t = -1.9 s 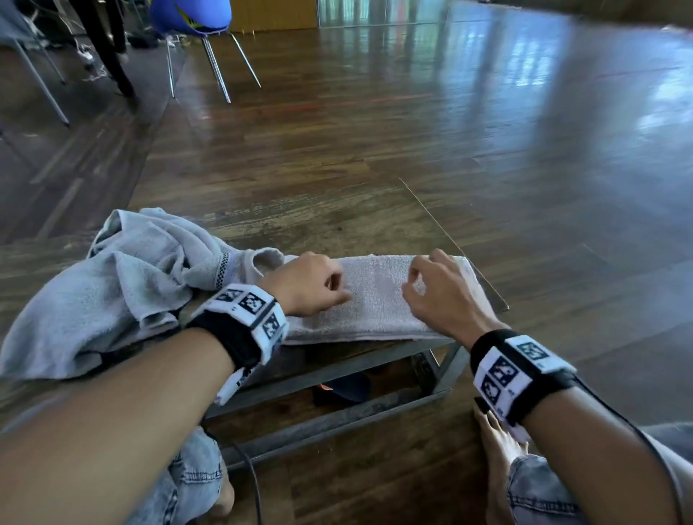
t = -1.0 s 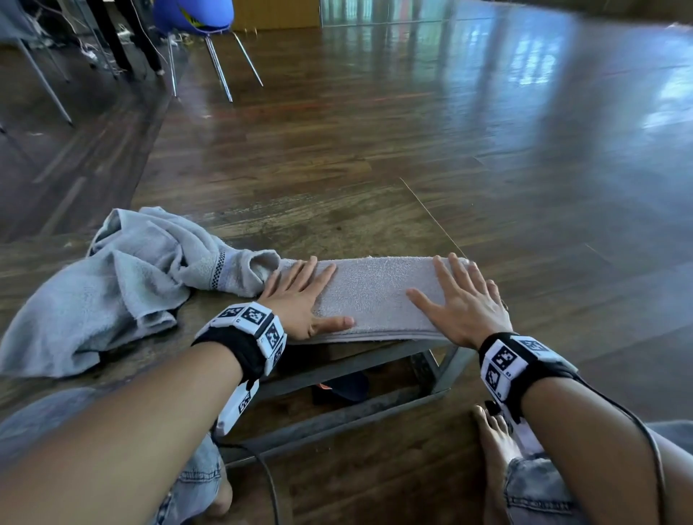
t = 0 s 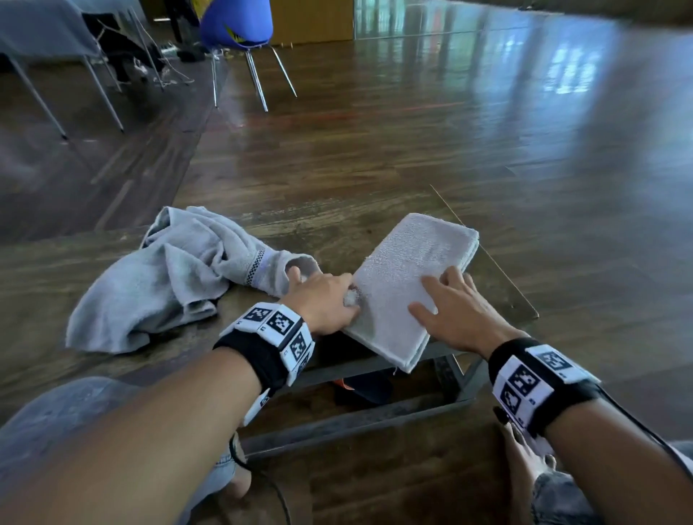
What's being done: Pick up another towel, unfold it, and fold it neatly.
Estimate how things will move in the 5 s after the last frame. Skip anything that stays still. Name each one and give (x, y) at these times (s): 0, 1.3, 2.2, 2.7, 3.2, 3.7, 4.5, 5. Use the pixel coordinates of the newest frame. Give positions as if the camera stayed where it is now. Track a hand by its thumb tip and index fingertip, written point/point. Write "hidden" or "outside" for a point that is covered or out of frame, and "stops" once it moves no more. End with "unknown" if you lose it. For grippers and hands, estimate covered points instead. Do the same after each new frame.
light grey towel with checkered stripe: (406, 281) (394, 305) (398, 290) (387, 308) (378, 290) (378, 289) (379, 305) (379, 308)
left hand: (358, 303)/(353, 290) (368, 291)/(347, 298) (367, 262)/(358, 258) (390, 290)/(380, 289) (417, 336)/(417, 296) (428, 338)/(431, 311) (375, 296)/(370, 269) (368, 293)/(358, 263)
right hand: (412, 303)/(423, 284) (429, 295)/(431, 308) (436, 264)/(444, 266) (421, 308)/(446, 332) (442, 321)/(424, 317) (448, 302)/(432, 288) (377, 295)/(389, 267) (384, 296)/(405, 265)

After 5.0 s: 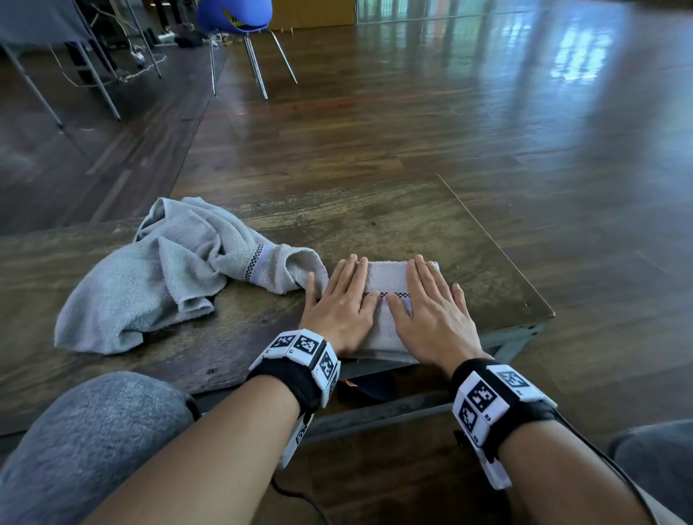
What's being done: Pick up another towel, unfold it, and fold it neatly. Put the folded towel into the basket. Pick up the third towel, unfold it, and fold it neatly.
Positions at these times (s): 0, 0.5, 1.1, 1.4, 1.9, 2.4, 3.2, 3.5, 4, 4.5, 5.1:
light grey towel with checkered stripe: (386, 305) (386, 306) (387, 305) (390, 299) (244, 202) outside outside outside outside outside hidden
light grey towel with checkered stripe: (232, 240) (232, 240) (232, 240) (232, 240) (232, 240) (232, 240) (232, 240) (232, 240) (232, 240) (232, 240) (216, 251)
left hand: (375, 289)/(364, 258) (358, 284)/(343, 256) (368, 286)/(341, 292) (377, 272)/(362, 286) (199, 152)/(214, 168) outside outside outside outside outside (112, 243)/(84, 261)
right hand: (391, 293)/(413, 259) (411, 290)/(441, 261) (409, 290)/(439, 261) (413, 274)/(449, 251) (309, 187)/(346, 138) outside outside/(81, 521) outside/(101, 521) outside outside (205, 231)/(211, 248)

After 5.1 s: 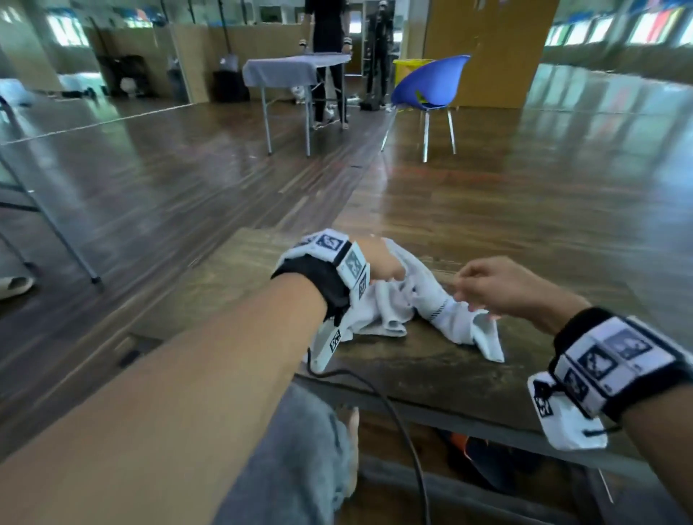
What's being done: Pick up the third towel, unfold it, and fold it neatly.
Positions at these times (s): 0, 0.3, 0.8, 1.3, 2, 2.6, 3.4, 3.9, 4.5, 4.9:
light grey towel with checkered stripe: (422, 290) (414, 270) (475, 283) (468, 279) (528, 312) (486, 293) (528, 312) (524, 266) (543, 325) (490, 365)
left hand: (399, 269)/(386, 277) (429, 305)/(423, 313) (403, 302)/(388, 292) (535, 310)/(533, 305) (562, 274)/(551, 293) (570, 281)/(593, 274) (529, 287)/(522, 286) (512, 212)/(496, 221) (500, 282)/(478, 294) (451, 315)/(434, 316)
right hand: (457, 280)/(455, 293) (449, 325)/(451, 288) (583, 297)/(589, 304) (552, 309)/(569, 276) (619, 306)/(636, 279) (598, 301)/(576, 297) (642, 299)/(617, 281) (651, 251)/(632, 254) (664, 328)/outside (566, 343)/(573, 358)

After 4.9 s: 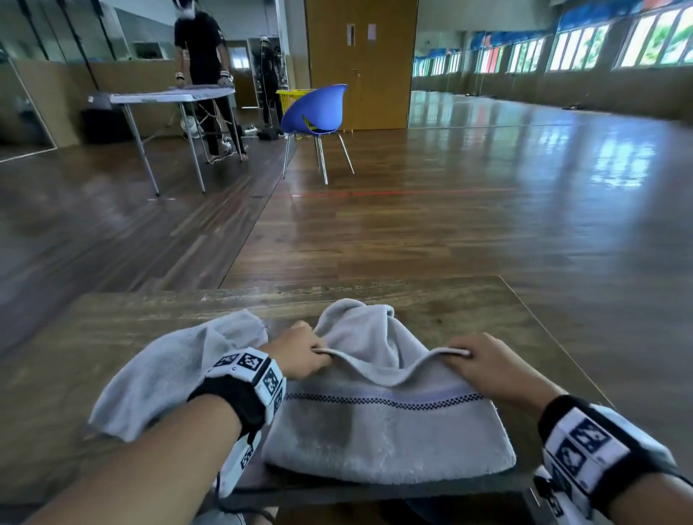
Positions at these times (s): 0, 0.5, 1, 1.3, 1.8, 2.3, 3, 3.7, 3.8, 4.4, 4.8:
light grey towel with checkered stripe: (384, 401) (376, 301) (382, 248) (373, 247) (376, 294) (407, 294) (400, 408) (389, 397) (389, 403) (392, 393) (396, 384)
left hand: (329, 357)/(307, 366) (339, 265)/(326, 279) (328, 227)/(326, 238) (321, 220)/(331, 227) (293, 314)/(299, 321) (306, 270)/(284, 299) (307, 338)/(282, 361) (314, 363)/(302, 365) (316, 368)/(298, 362) (312, 310)/(297, 323) (358, 350)/(355, 341)
right hand: (444, 361)/(452, 377) (410, 258)/(412, 270) (453, 225)/(446, 236) (446, 225)/(436, 229) (454, 299)/(462, 316) (497, 237)/(531, 279) (486, 337)/(485, 361) (451, 359)/(454, 371) (455, 364)/(460, 378) (472, 318)/(469, 328) (438, 360)/(445, 323)

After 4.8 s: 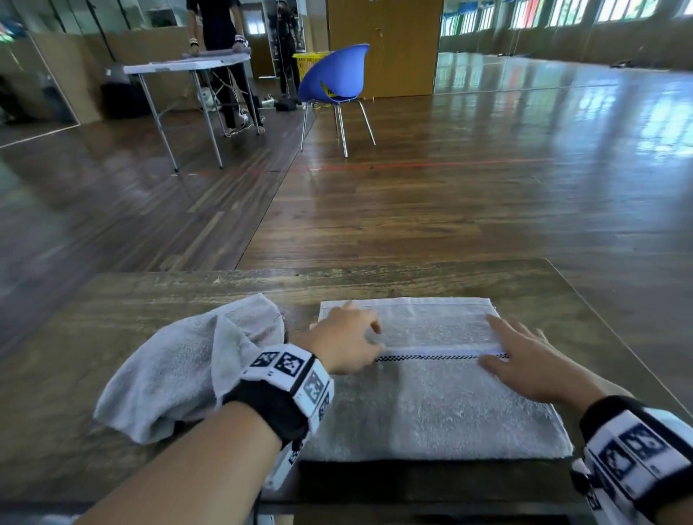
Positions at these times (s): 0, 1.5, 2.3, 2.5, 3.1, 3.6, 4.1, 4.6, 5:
light grey towel with checkered stripe: (428, 384) (446, 402) (449, 395) (450, 396) stops
left hand: (386, 346)/(381, 333) (487, 369)/(476, 377) (469, 313)/(463, 311) (474, 313)/(467, 303) (469, 316)/(475, 321) (471, 309)/(470, 307) (470, 308)/(469, 305) (468, 308)/(470, 305) (478, 322)/(459, 322)
right hand: (478, 358)/(486, 315) (491, 302)/(495, 307) (485, 318)/(486, 283) (485, 328)/(473, 284) (477, 316)/(474, 303) (479, 306)/(479, 301) (479, 309)/(476, 306) (468, 312)/(470, 313) (469, 321)/(471, 319)

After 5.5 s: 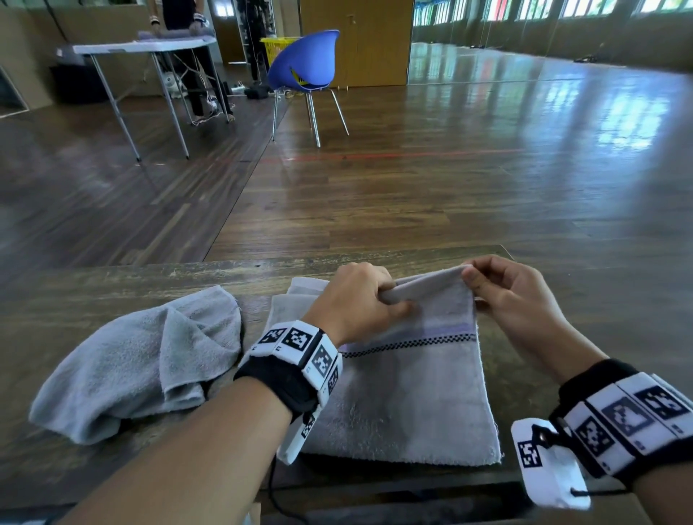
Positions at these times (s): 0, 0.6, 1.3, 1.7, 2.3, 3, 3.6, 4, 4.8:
light grey towel with checkered stripe: (398, 373) (407, 371) (404, 371) (403, 360) (401, 362) (397, 265) (388, 366) (390, 370) (389, 384)
left hand: (411, 304)/(380, 317) (323, 297)/(328, 298) (314, 297)/(317, 292) (313, 284)/(309, 274) (306, 284)/(301, 278) (272, 166)/(268, 156) (268, 428)/(269, 412) (339, 370)/(333, 361) (394, 379)/(380, 320)
right hand: (459, 271)/(455, 277) (508, 286)/(509, 295) (505, 296)/(507, 300) (510, 291)/(508, 290) (520, 289)/(518, 291) (548, 164)/(549, 160) (512, 427)/(514, 429) (458, 372)/(443, 341) (395, 402)/(405, 325)

